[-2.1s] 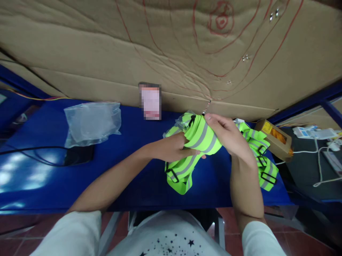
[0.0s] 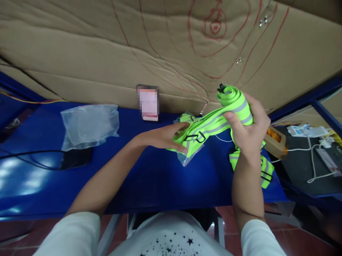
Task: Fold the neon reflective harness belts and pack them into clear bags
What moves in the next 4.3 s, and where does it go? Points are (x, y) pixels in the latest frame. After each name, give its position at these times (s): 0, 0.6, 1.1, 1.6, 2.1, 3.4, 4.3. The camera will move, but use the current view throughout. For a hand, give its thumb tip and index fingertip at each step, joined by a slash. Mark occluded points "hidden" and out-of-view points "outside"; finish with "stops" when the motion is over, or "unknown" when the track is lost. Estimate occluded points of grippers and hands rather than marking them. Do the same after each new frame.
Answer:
neon reflective harness belt: (216, 121) (201, 139) (196, 138) (185, 146) (193, 141) (194, 137) (197, 132)
right hand: (222, 115)/(232, 93) (198, 123)/(208, 99) (202, 114)/(192, 121) (180, 145)/(179, 122) (192, 125)/(195, 121) (192, 123)/(195, 118) (199, 117)/(196, 126)

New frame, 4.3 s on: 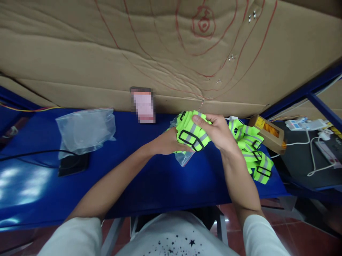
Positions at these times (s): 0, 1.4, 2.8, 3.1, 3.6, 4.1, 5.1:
neon reflective harness belt: (192, 132) (187, 152) (208, 152) (211, 162) (188, 169) (178, 175) (199, 177)
left hand: (195, 151)/(195, 140) (192, 163)/(191, 142) (199, 158)/(200, 162) (205, 184)/(207, 170) (192, 170)/(190, 152) (181, 177)/(182, 161) (125, 125)/(109, 114)
right hand: (192, 116)/(191, 125) (184, 124)/(175, 119) (216, 163)/(203, 147) (210, 160)/(206, 146) (188, 172)/(186, 160) (184, 179)/(184, 157) (198, 178)/(198, 170)

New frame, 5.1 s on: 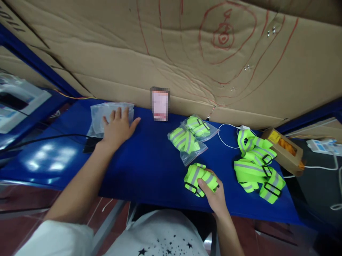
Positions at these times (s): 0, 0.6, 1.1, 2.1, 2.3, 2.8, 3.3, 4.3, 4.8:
neon reflective harness belt: (200, 179) (199, 180) (198, 181) (187, 182) (188, 172) (184, 162) (182, 173) (181, 167) (180, 166)
clear plastic zip bag: (112, 117) (130, 142) (130, 151) (144, 187) (145, 182) (149, 188) (150, 197) stops
left hand: (141, 119)/(130, 108) (139, 139)/(135, 134) (155, 162)/(155, 134) (180, 197)/(183, 165) (184, 189)/(188, 156) (175, 172)/(177, 152) (177, 181)/(177, 170) (177, 179)/(181, 171) (175, 179)/(182, 170)
right hand: (198, 180)/(200, 173) (197, 181)/(200, 174) (196, 182)/(200, 174) (182, 187)/(190, 172) (183, 174)/(187, 162) (182, 164)/(182, 153) (177, 172)/(182, 168) (182, 164)/(183, 151) (183, 160)/(185, 150)

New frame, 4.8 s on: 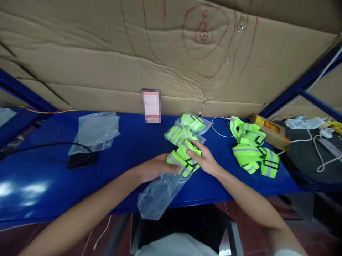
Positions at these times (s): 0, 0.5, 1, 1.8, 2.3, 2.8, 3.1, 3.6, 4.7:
neon reflective harness belt: (184, 158) (184, 161) (181, 161) (182, 163) (175, 169) (171, 171) (171, 170) (163, 186) (172, 179)
clear plastic zip bag: (160, 191) (168, 186) (169, 185) (165, 188) (164, 186) (165, 180) (168, 176) (162, 188) (172, 178)
left hand: (183, 171)/(187, 162) (184, 176)/(188, 158) (187, 174)/(186, 158) (189, 172)/(187, 157) (185, 167)/(189, 150) (184, 158)/(184, 143) (183, 153)/(184, 144) (183, 163)/(191, 151) (181, 153)/(184, 153)
right hand: (187, 151)/(186, 143) (186, 166)/(184, 150) (184, 164)/(181, 150) (182, 161)/(187, 157) (183, 160)/(178, 154) (177, 181)/(173, 155) (181, 164)/(178, 147) (177, 169)/(173, 171) (186, 164)/(180, 161)

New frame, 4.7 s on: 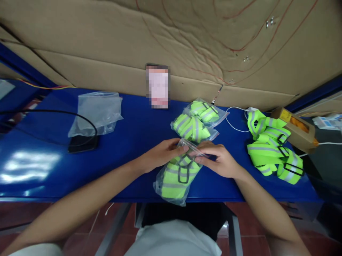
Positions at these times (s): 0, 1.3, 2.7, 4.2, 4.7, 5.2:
neon reflective harness belt: (179, 176) (170, 169) (177, 162) (182, 170) (183, 174) (183, 176)
clear plastic zip bag: (178, 174) (170, 167) (177, 159) (181, 169) (182, 172) (182, 175)
left hand: (191, 147)/(192, 146) (184, 136)/(186, 142) (178, 130)/(185, 134) (192, 159)/(197, 141) (191, 149)/(196, 144) (191, 152)/(197, 145)
right hand: (196, 161)/(189, 157) (191, 161)/(190, 163) (201, 144)/(205, 147) (198, 149)/(200, 150) (196, 149)/(197, 151) (195, 150)/(197, 153)

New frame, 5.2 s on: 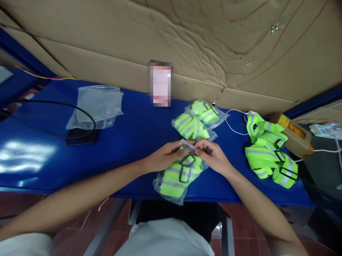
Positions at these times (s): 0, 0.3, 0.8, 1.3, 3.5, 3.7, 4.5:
neon reflective harness belt: (181, 175) (181, 179) (180, 180) (180, 181) (178, 164) (178, 155) (205, 112)
clear plastic zip bag: (180, 174) (180, 178) (179, 180) (179, 181) (179, 163) (179, 155) (207, 113)
left hand: (190, 151)/(196, 144) (191, 155)/(197, 148) (189, 149)/(192, 146) (189, 149)/(188, 152) (181, 135)/(178, 137) (176, 127)/(173, 131) (181, 133)/(181, 124)

